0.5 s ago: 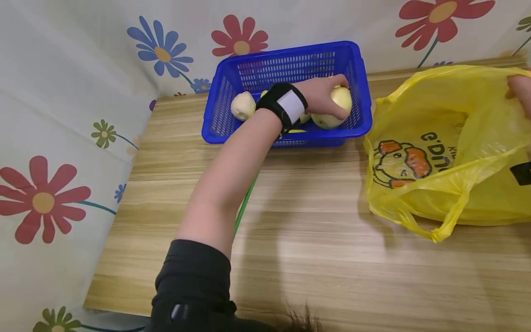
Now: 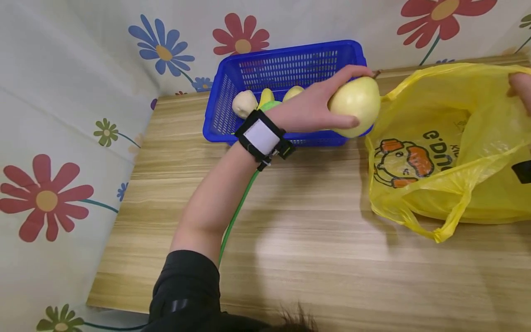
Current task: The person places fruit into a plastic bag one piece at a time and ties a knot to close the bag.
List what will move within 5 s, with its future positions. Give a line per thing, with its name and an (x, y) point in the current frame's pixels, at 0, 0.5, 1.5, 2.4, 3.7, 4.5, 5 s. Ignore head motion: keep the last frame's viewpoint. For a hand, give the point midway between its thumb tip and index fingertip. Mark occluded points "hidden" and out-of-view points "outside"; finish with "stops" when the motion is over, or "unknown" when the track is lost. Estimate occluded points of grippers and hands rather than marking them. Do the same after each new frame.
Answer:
pale yellow pear: (355, 105) (421, 145) (441, 151) (455, 145) stops
pale yellow pear: (325, 117) (325, 117) (325, 117) (325, 117) (341, 85) (412, 157) (432, 129)
left hand: (368, 103) (428, 141) (431, 155) (347, 78) (354, 88) (420, 148) (439, 126)

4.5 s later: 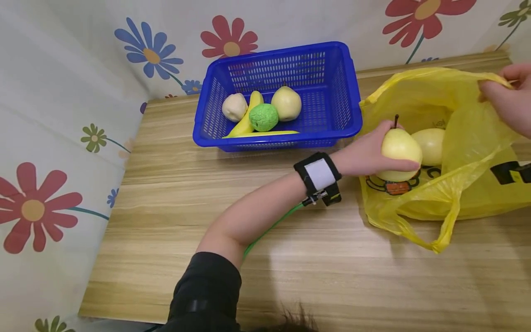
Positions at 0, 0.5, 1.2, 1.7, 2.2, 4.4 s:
pale yellow pear: (399, 154) (418, 126) (428, 116) (400, 115) stops
pale yellow pear: (286, 103) (286, 103) (286, 103) (286, 103) (286, 103) (313, 68)
left hand: (407, 145) (425, 123) (422, 121) (397, 150) (316, 82) (324, 70)
right hand: (483, 91) (475, 94) (472, 93) (476, 93) stops

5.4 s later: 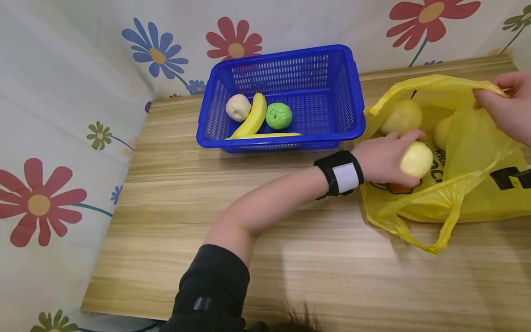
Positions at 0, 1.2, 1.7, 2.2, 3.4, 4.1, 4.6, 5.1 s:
pale yellow pear: (416, 160) (440, 144) (440, 137) stops
bumpy round green fruit: (279, 116) (279, 116) (279, 116) hidden (283, 117) (352, 79) (408, 160) (406, 159)
left hand: (422, 161) (440, 142) (421, 167) (342, 104) (294, 119) (366, 84) (419, 163) (411, 160)

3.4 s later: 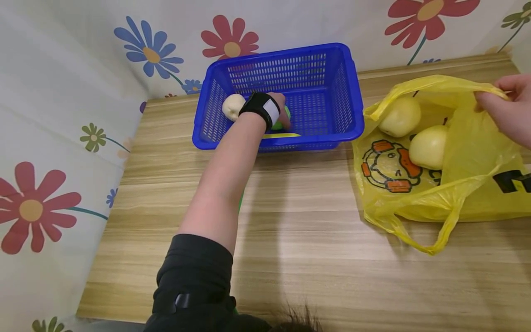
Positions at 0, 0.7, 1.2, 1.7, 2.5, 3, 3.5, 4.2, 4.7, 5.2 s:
bumpy round green fruit: (280, 117) (350, 79) (407, 162) (405, 160) (437, 174) (443, 177) stops
yellow banana: (275, 136) (275, 136) (275, 136) (275, 136) (275, 136) (275, 136) (275, 136) (270, 136) (284, 115) (330, 95)
left hand: (291, 119) (364, 84) (418, 164) (410, 161) (432, 170) (409, 163) (296, 109) (276, 138) (281, 126) (330, 107)

